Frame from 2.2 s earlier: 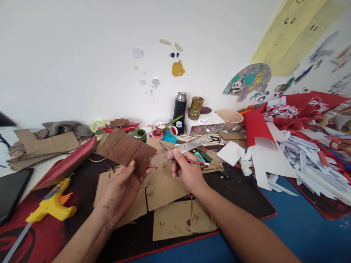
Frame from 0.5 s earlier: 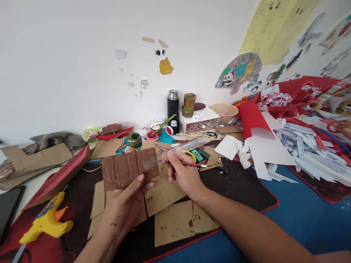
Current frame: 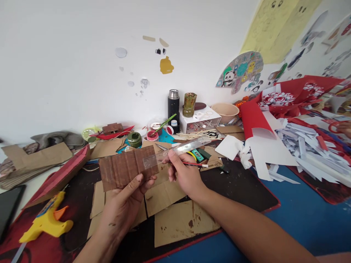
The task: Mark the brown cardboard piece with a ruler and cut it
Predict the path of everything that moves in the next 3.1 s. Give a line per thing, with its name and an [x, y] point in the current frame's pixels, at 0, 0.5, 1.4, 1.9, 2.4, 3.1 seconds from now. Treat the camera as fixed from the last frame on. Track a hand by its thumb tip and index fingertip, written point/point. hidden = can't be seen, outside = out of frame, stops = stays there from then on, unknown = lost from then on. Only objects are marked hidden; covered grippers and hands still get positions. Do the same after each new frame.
brown cardboard piece: [129, 167] [129, 167] [129, 167] [129, 167] [128, 167] [107, 161]
clear plastic ruler: [178, 150] [179, 150] [179, 150] [179, 150] [180, 149] [163, 166]
red pencil: [190, 164] [190, 163] [191, 163] [191, 163] [192, 162] [177, 176]
left hand: [146, 173]/[138, 160] [145, 173]/[138, 162] [145, 173]/[137, 160] [146, 173]/[138, 162] [143, 171]/[137, 168] [126, 165]/[124, 167]
right hand: [169, 148]/[164, 165] [170, 147]/[162, 162] [170, 146]/[162, 161] [169, 147]/[163, 162] [171, 145]/[167, 161] [151, 172]/[160, 187]

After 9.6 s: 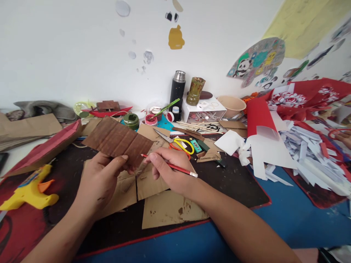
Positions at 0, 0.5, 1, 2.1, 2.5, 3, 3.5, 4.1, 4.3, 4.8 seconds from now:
brown cardboard piece: [118, 142] [118, 142] [118, 142] [123, 144] [123, 144] [120, 141] [125, 144] [132, 149] [138, 153] [141, 155]
red pencil: [169, 165] [171, 163] [174, 162] [172, 162] [172, 162] [181, 153] [175, 157] [175, 152] [179, 148] [180, 147]
left hand: [131, 155]/[129, 159] [132, 157]/[128, 156] [132, 157]/[128, 156] [134, 157]/[131, 156] [135, 158]/[132, 156] [128, 155]/[121, 154] [138, 158]/[135, 155] [119, 142]/[115, 130] [129, 150]/[125, 134] [131, 150]/[130, 143]
right hand: [148, 155]/[145, 167] [150, 152]/[147, 163] [155, 147]/[148, 158] [152, 150]/[147, 159] [152, 149]/[146, 159] [164, 137]/[156, 148] [151, 146]/[154, 157] [151, 145]/[159, 157] [156, 139]/[160, 151] [157, 138]/[160, 149]

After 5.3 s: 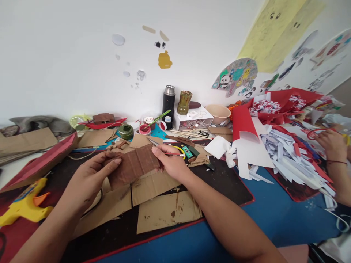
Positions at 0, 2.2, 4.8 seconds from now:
brown cardboard piece: [133, 165] hidden [122, 192]
red pencil: [170, 154] [145, 167] [143, 170]
right hand: [149, 147]/[151, 156] [145, 153]/[146, 157] [193, 155]/[199, 156]

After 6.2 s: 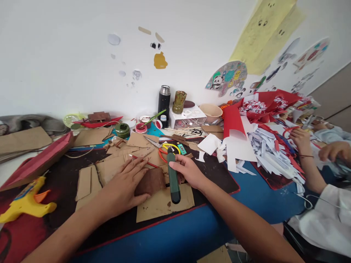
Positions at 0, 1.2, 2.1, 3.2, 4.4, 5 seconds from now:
brown cardboard piece: [148, 182] [115, 172] [135, 180] [136, 176] [138, 182] [143, 182]
dark green utility knife: [173, 177] [190, 162] [175, 181] [161, 198] [162, 181] [159, 176]
left hand: [146, 192]/[150, 170] [116, 178]/[107, 163] [141, 191]/[130, 169] [134, 181]/[140, 179] [142, 200]/[141, 184] [146, 200]/[149, 183]
right hand: [166, 163]/[172, 166] [188, 148]/[190, 153] [164, 167]/[172, 172] [154, 197]/[151, 203] [150, 180]/[159, 181] [150, 174]/[158, 175]

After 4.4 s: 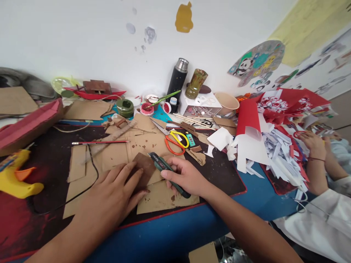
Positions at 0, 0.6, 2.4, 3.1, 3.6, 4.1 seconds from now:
brown cardboard piece: [141, 170] [147, 172] [145, 183] stops
clear plastic ruler: [110, 141] [110, 141] [99, 109] [147, 167] [145, 170] [135, 146]
dark green utility knife: [169, 175] [166, 168] [163, 163] [175, 165] [168, 167] [178, 166]
left hand: [143, 189]/[142, 172] [147, 190]/[151, 171] [105, 110]/[99, 110] [136, 170]/[140, 173] [135, 170]/[141, 177] [127, 196]/[153, 181]
right hand: [157, 173]/[165, 172] [157, 165]/[163, 167] [157, 167]/[162, 166] [167, 161]/[168, 159] [158, 174]/[163, 170] [166, 164]/[173, 166]

